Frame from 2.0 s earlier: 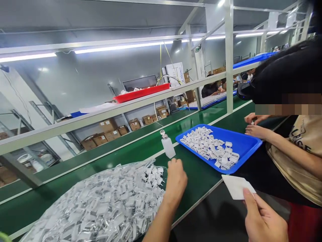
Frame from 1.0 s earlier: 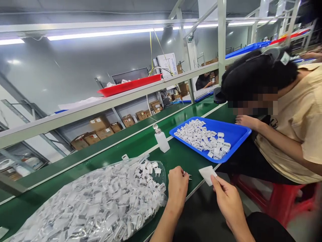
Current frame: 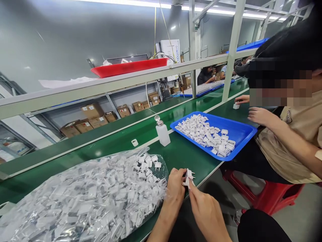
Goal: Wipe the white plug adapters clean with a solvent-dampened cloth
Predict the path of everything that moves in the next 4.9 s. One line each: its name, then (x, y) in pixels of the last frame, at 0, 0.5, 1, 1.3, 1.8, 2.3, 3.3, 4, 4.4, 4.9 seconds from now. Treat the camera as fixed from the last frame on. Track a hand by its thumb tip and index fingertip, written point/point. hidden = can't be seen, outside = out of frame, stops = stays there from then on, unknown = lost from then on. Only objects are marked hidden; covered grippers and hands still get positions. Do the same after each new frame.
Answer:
white wiping cloth: (190, 176) (192, 174) (189, 167) (212, 168) (221, 162) (222, 163) (214, 160) (223, 163) (238, 164) (221, 160)
white plug adapter: (186, 179) (187, 176) (186, 175) (189, 174) (211, 167) (215, 165) (210, 161) (217, 165) (213, 161) (215, 162)
left hand: (184, 178)/(190, 171) (183, 178)/(191, 174) (182, 177)/(191, 175) (184, 180)/(188, 168) (218, 174)/(211, 165) (218, 170)/(217, 164) (210, 166)/(213, 166) (215, 170)/(218, 165) (217, 167)/(211, 158) (220, 166)/(218, 162)
right hand: (195, 189)/(188, 179) (192, 186)/(187, 179) (191, 168)/(188, 173) (213, 167)/(210, 179) (229, 167)/(215, 171) (225, 164)/(214, 168) (217, 170)/(216, 156) (224, 168)/(217, 167) (240, 168)/(237, 186) (222, 169)/(219, 180)

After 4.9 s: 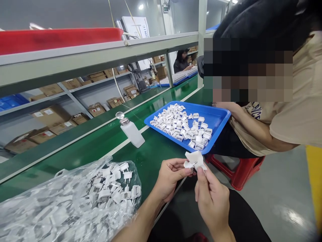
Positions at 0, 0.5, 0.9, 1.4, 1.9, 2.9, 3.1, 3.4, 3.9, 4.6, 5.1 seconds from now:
white wiping cloth: (196, 159) (186, 165) (206, 162) (195, 168) (196, 164) (197, 179) (192, 182) (186, 185) (190, 185) (169, 180) (173, 171)
white plug adapter: (189, 165) (182, 168) (188, 163) (183, 160) (179, 157) hidden hidden hidden hidden hidden hidden
left hand: (194, 170)/(193, 163) (196, 173)/(188, 164) (195, 171)/(187, 162) (190, 165)/(185, 158) (183, 160)/(180, 152) (147, 178)/(149, 168) (135, 179)/(131, 173) (132, 173)/(127, 168) (163, 171)/(162, 170) (160, 182)/(166, 169) (163, 176)/(171, 171)
right hand: (197, 172)/(195, 186) (197, 175)/(190, 161) (210, 167)/(202, 177) (197, 170)/(192, 178) (200, 166)/(197, 176) (201, 185)/(197, 183) (195, 188)/(192, 183) (193, 191)/(188, 187) (196, 187)/(193, 188) (171, 192)/(160, 179) (176, 180)/(166, 171)

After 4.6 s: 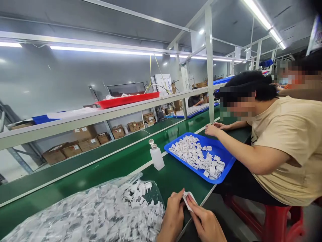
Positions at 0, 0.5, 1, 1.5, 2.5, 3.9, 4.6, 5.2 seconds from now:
white wiping cloth: (190, 199) (192, 193) (191, 195) (192, 193) (200, 188) (199, 196) (198, 196) (204, 192)
white plug adapter: (185, 196) (188, 192) (187, 194) (187, 193) (199, 196) (193, 194) (191, 192) (197, 190)
left hand: (181, 201)/(186, 190) (184, 196)/(191, 193) (182, 201)/(188, 190) (182, 200)/(190, 193) (199, 203)/(198, 189) (195, 197)/(195, 202) (191, 195)/(193, 198) (196, 187)/(200, 199)
right hand: (192, 210)/(182, 197) (196, 201)/(186, 192) (195, 202)/(185, 196) (193, 198)/(185, 191) (206, 194)/(202, 201) (201, 203)/(196, 192) (199, 202)/(194, 200) (208, 202)/(205, 191)

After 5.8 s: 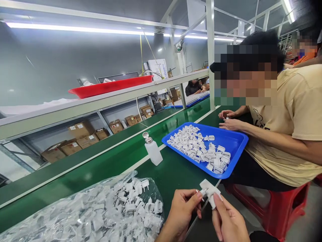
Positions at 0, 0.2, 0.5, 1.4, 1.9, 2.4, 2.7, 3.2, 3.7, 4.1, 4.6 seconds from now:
white wiping cloth: (210, 191) (217, 189) (206, 190) (210, 191) (210, 191) (210, 190) (210, 190) (212, 200) (203, 191) (219, 193) (231, 197)
white plug adapter: (203, 194) (200, 190) (201, 195) (201, 194) (204, 197) (201, 193) (203, 191) (201, 189) (198, 192) (198, 188) (203, 190)
left hand: (204, 191)/(205, 207) (197, 186)/(204, 199) (202, 191)/(204, 207) (201, 189)/(204, 204) (203, 195)/(205, 206) (199, 191)/(205, 202) (199, 186)/(208, 201) (202, 194)/(202, 187) (194, 198)/(205, 193) (196, 194)/(199, 185) (203, 195)/(202, 184)
right hand: (213, 194)/(205, 198) (221, 195)/(216, 208) (210, 206)/(203, 193) (215, 195)/(211, 202) unknown

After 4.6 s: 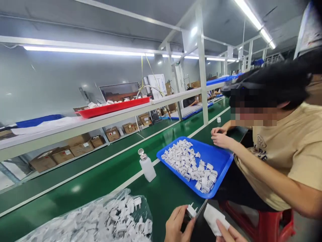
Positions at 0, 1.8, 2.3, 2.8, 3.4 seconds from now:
white wiping cloth: (215, 218) hidden hidden hidden (180, 217)
white plug adapter: hidden hidden (180, 213) (176, 216) (176, 219)
right hand: (215, 202)/(214, 206) (209, 137)/(203, 143) (203, 161)/(204, 158) unknown

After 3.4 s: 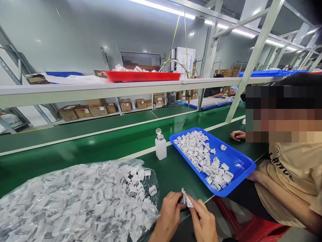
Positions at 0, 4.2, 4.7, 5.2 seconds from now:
white wiping cloth: (187, 199) hidden hidden (240, 225)
white plug adapter: (183, 199) (203, 229) (202, 187) hidden
left hand: (179, 206)/(187, 199) (198, 227)/(204, 229) (206, 194)/(201, 185) (202, 188)/(204, 174)

